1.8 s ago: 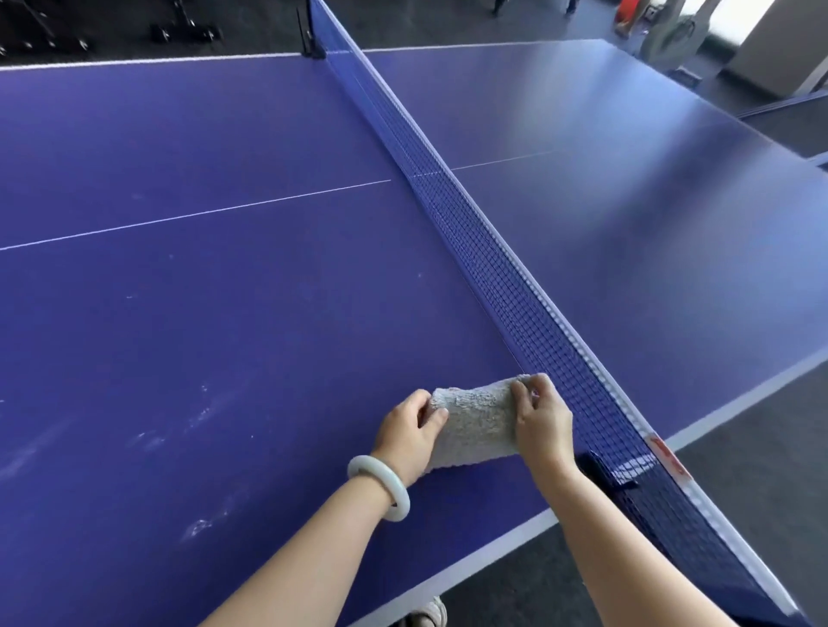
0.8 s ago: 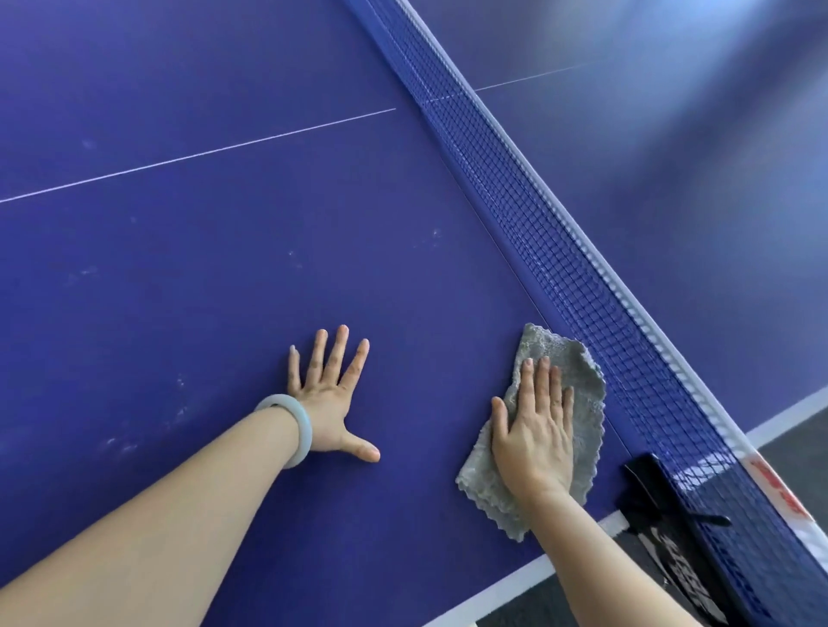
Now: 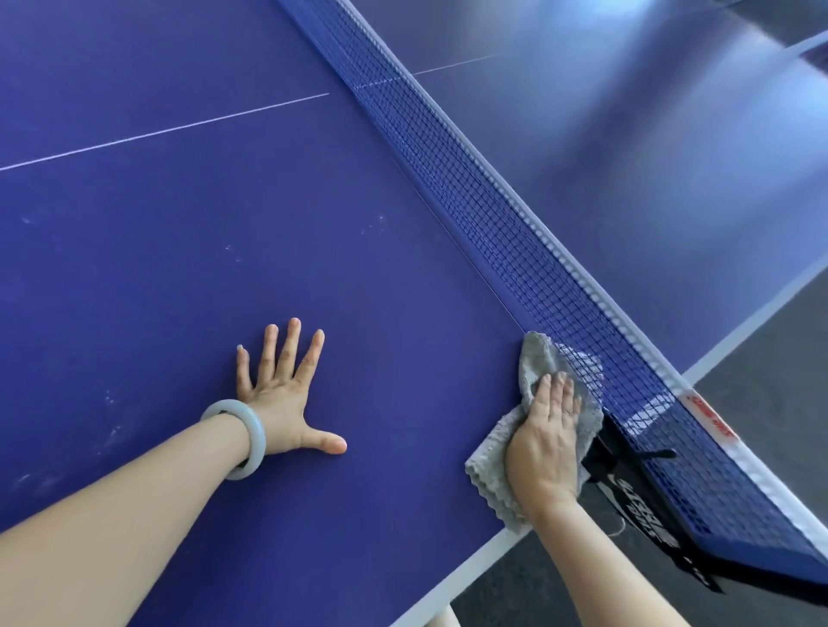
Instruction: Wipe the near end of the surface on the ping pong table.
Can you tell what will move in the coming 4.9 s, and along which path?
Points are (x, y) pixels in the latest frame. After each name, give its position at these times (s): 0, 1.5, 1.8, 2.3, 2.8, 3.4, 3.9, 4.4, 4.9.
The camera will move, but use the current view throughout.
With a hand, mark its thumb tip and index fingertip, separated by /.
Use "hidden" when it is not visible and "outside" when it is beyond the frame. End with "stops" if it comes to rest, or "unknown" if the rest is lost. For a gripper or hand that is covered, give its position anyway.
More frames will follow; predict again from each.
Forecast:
gray cleaning cloth: (538, 433) (448, 311) (414, 315) (370, 299) (350, 301) (403, 246) (377, 190) (273, 192) (262, 222)
left hand: (350, 450)/(313, 329) (299, 388)/(235, 289) (295, 383)/(216, 286) (294, 383)/(211, 288) (295, 382)/(211, 286) (294, 376)/(213, 286) (287, 293)/(199, 219) stops
right hand: (549, 436)/(562, 376) (421, 284)/(440, 251) (384, 303)/(385, 261) (342, 288)/(328, 257) (318, 297)/(297, 270) (376, 232)/(367, 204) (351, 176)/(355, 144) (245, 186)/(221, 168) (243, 223)/(201, 197)

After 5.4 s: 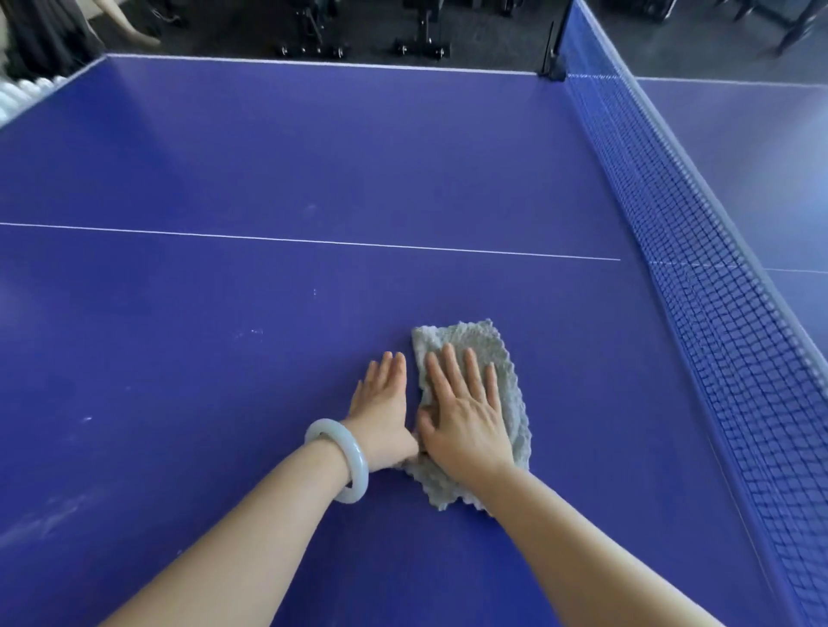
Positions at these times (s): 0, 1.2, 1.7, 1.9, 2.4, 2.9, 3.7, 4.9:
gray cleaning cloth: (467, 411) (404, 409) (439, 431) (383, 492) (485, 555) (335, 473) outside outside
left hand: (419, 439)/(395, 348) (437, 403)/(446, 366) (468, 421)/(466, 369) (413, 480)/(424, 426) (526, 552)/(525, 488) (361, 447)/(362, 398) outside/(385, 603) outside/(194, 590)
right hand: (420, 405)/(429, 347) (510, 333)/(535, 304) (515, 332)/(534, 304) (513, 336)/(533, 306) (509, 336)/(531, 307) (457, 497)/(479, 442) (442, 505)/(475, 455) (441, 507)/(476, 461)

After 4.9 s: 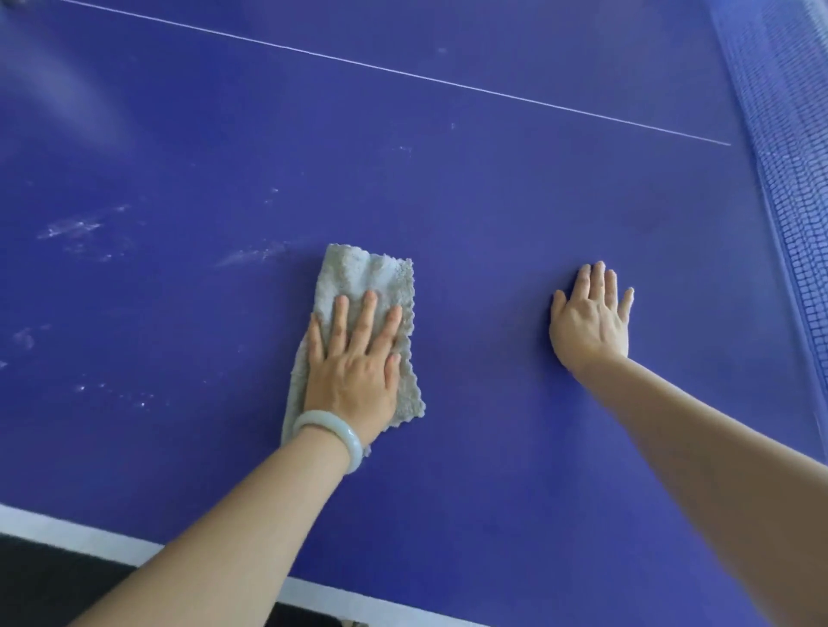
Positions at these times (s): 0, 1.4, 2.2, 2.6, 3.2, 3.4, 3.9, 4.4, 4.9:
gray cleaning cloth: (354, 349) (259, 362) (272, 261) (278, 259) (217, 234) (335, 248) (270, 180) (331, 205) (381, 126)
left hand: (391, 350)/(392, 303) (290, 352)/(279, 310) (300, 257)/(295, 222) (304, 258)/(301, 225) (247, 232)/(233, 205) (361, 255)/(370, 220) (293, 173)/(284, 151) (355, 203)/(357, 189) (403, 126)/(409, 95)
right hand: (565, 293)/(594, 268) (469, 308)/(490, 270) (463, 306)/(487, 286) (428, 227)/(458, 201) (425, 229)/(458, 204) (423, 226)/(458, 201) (421, 220)/(455, 202) (514, 183)/(555, 175) (508, 182)/(555, 177)

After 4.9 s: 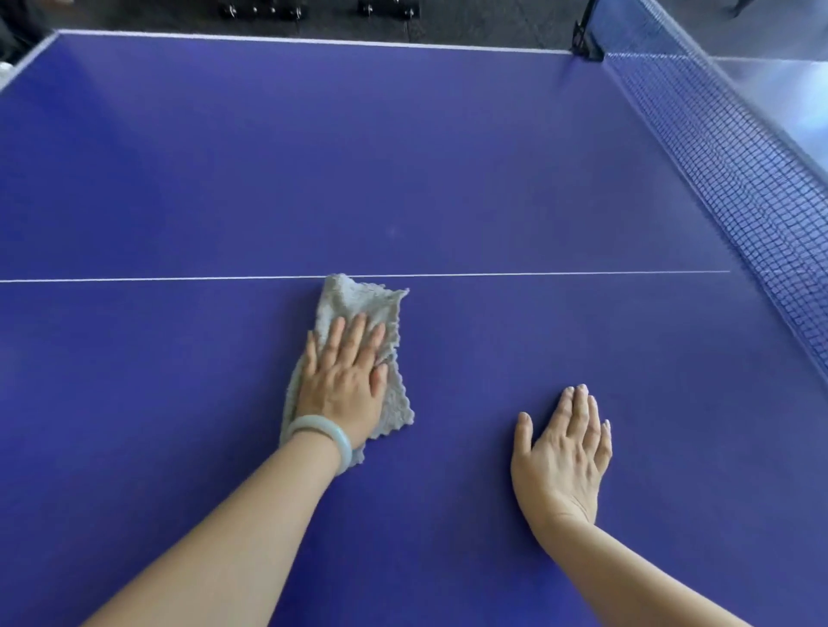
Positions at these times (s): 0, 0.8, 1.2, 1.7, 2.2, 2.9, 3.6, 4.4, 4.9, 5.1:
gray cleaning cloth: (348, 370) (283, 411) (283, 407) (343, 338) (246, 439) (269, 561) (331, 604) outside outside outside
left hand: (377, 363)/(373, 319) (312, 397)/(301, 350) (312, 394)/(304, 347) (372, 333)/(375, 293) (281, 415)/(239, 377) (309, 544)/(275, 489) (383, 604)/(344, 539) outside outside outside
right hand: (530, 415)/(580, 387) (527, 417)/(581, 390) (427, 371)/(456, 332) (403, 368)/(452, 336) (402, 370)/(450, 339) (407, 369)/(452, 339) (404, 378)/(439, 343) outside outside (369, 612)/(365, 540)

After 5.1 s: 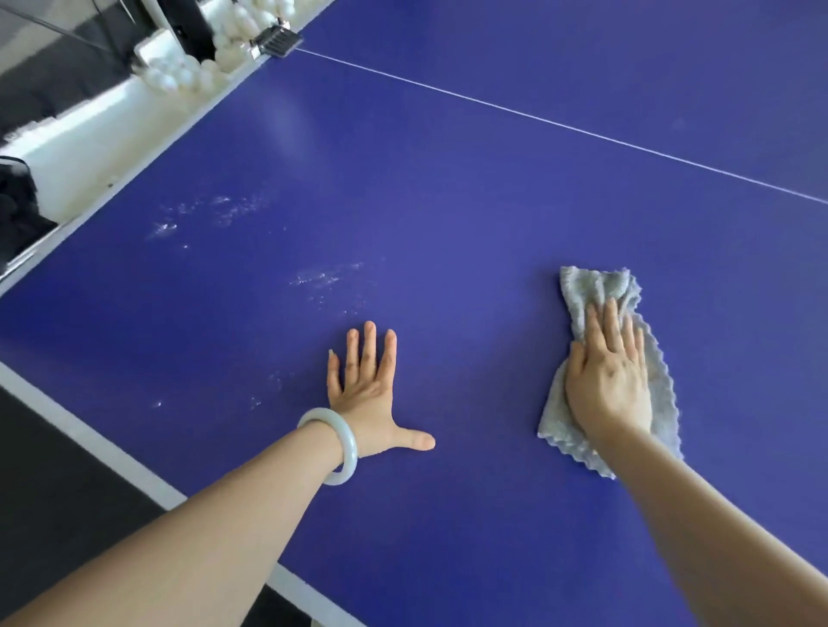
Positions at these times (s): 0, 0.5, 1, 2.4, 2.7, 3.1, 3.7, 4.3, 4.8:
gray cleaning cloth: (608, 375) (564, 491) (618, 609) (384, 531) (244, 414) (387, 404) (302, 387) (448, 322) (289, 313)
left hand: (434, 444)/(388, 328) (303, 515)/(312, 385) (309, 516)/(307, 386) (182, 473)/(157, 355) (185, 477)/(149, 358) (181, 477)/(159, 359) (181, 481)/(149, 359) (257, 384)/(222, 285) (275, 373)/(254, 272)
right hand: (585, 341)/(598, 301) (551, 455)/(581, 416) (600, 563)/(626, 506) (368, 495)/(401, 447) (228, 385)/(250, 340) (371, 373)/(396, 334) (285, 368)/(289, 316) (433, 294)/(462, 267) (263, 297)/(253, 261)

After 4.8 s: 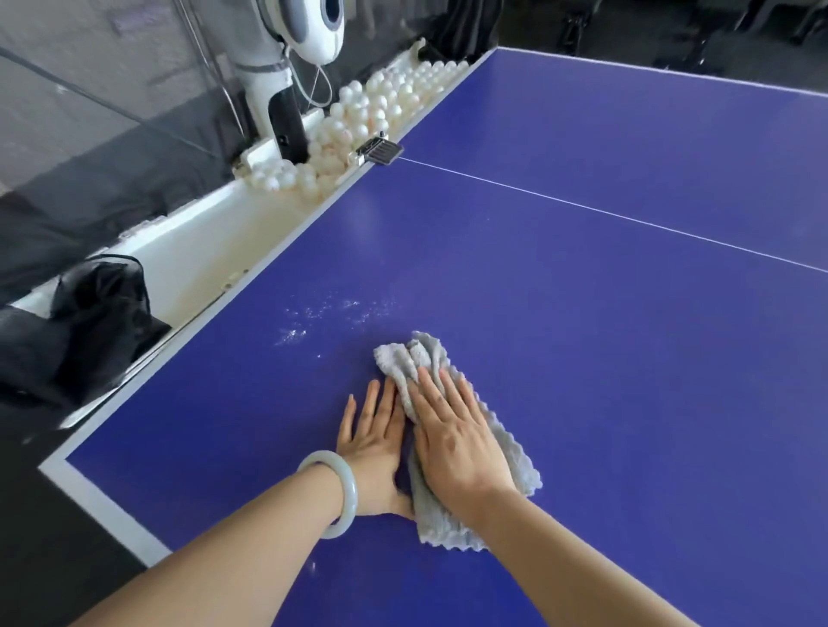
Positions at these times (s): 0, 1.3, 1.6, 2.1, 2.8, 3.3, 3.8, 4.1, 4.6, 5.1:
gray cleaning cloth: (454, 440) (655, 371) (533, 368) (675, 343) (662, 268) (564, 287) (546, 238) (505, 288) (458, 283) (464, 271)
left hand: (434, 514)/(399, 387) (443, 513)/(395, 378) (464, 484)/(413, 368) (493, 410)/(486, 308) (493, 413)/(485, 309) (493, 408)/(485, 308) (444, 400)/(449, 301) (447, 399)/(449, 298) (448, 398)/(446, 304) (452, 245)/(448, 255)
right hand: (424, 421)/(407, 376) (643, 353)/(646, 316) (510, 353)/(501, 313) (664, 324)/(672, 294) (655, 260)/(665, 239) (559, 272)/(565, 245) (536, 227)/(536, 206) (488, 284)/(467, 259) (467, 244)/(452, 231) (534, 248)/(555, 229)

